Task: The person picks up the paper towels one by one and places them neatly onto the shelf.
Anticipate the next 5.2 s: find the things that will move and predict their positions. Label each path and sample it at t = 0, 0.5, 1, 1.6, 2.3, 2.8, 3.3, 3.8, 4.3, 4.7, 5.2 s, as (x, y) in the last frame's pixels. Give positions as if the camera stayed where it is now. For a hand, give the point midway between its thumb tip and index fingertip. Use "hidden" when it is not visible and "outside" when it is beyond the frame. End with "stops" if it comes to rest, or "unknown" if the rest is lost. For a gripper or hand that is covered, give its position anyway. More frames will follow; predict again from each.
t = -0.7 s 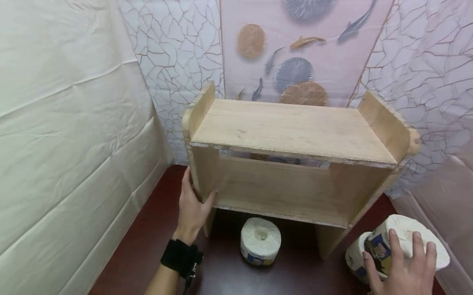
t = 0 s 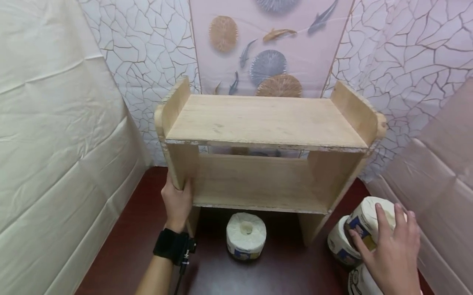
large white wrapped paper roll with brown bottom band: (374, 223) (374, 223) (374, 223) (374, 223) (379, 230) (380, 230) (379, 229) (384, 227) (386, 224) (388, 218) (391, 212)
right hand: (369, 218) (381, 220) (377, 226) (384, 234) (388, 241) (392, 239) (390, 237) (387, 232) (388, 225) (394, 222) (397, 215)

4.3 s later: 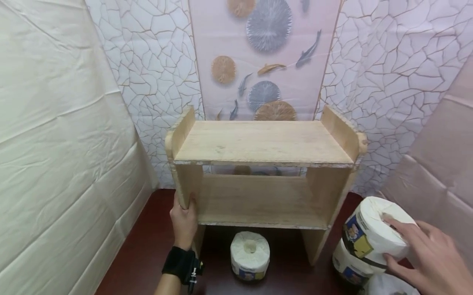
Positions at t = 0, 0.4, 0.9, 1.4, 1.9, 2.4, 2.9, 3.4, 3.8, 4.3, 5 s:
large white wrapped paper roll with brown bottom band: (378, 232) (380, 226) (380, 219) (381, 215) (384, 214) (387, 212) (389, 209) (393, 207) (390, 201) (395, 193) (397, 182)
right hand: (380, 233) (386, 229) (387, 222) (387, 216) (392, 219) (387, 216) (392, 213) (394, 209) (398, 202) (403, 189) (403, 176)

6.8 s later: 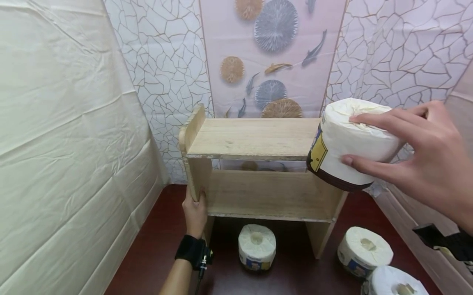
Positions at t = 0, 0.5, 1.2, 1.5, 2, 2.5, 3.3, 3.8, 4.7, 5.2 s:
large white wrapped paper roll with brown bottom band: (353, 143) (344, 137) (333, 129) (327, 127) (322, 124) stops
right hand: (355, 142) (342, 134) (325, 122) (322, 119) (317, 113) (312, 110) (312, 112) (317, 113) (350, 100) (342, 109)

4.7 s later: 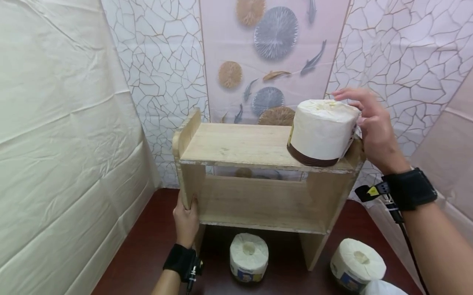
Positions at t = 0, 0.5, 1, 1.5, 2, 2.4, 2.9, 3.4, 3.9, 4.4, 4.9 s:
right hand: (350, 110) (341, 118) (345, 119) (343, 120) (337, 121) (334, 118) (338, 117) (333, 121) (329, 123) (329, 118) (325, 119)

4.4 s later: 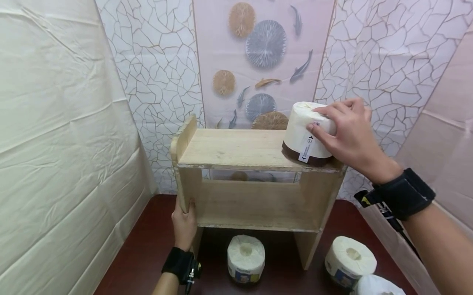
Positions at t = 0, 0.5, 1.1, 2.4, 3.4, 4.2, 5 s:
right hand: (315, 121) (311, 122) (308, 126) (334, 123) (331, 126) stops

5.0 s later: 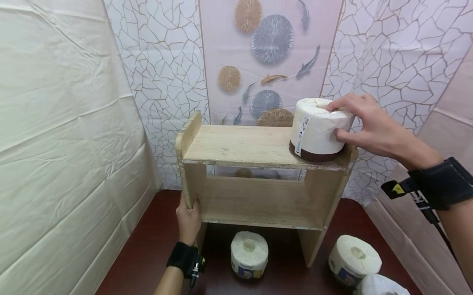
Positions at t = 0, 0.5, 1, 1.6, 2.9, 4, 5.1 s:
right hand: (335, 124) (332, 122) (325, 122) (321, 121) (333, 123) (352, 112) (336, 126)

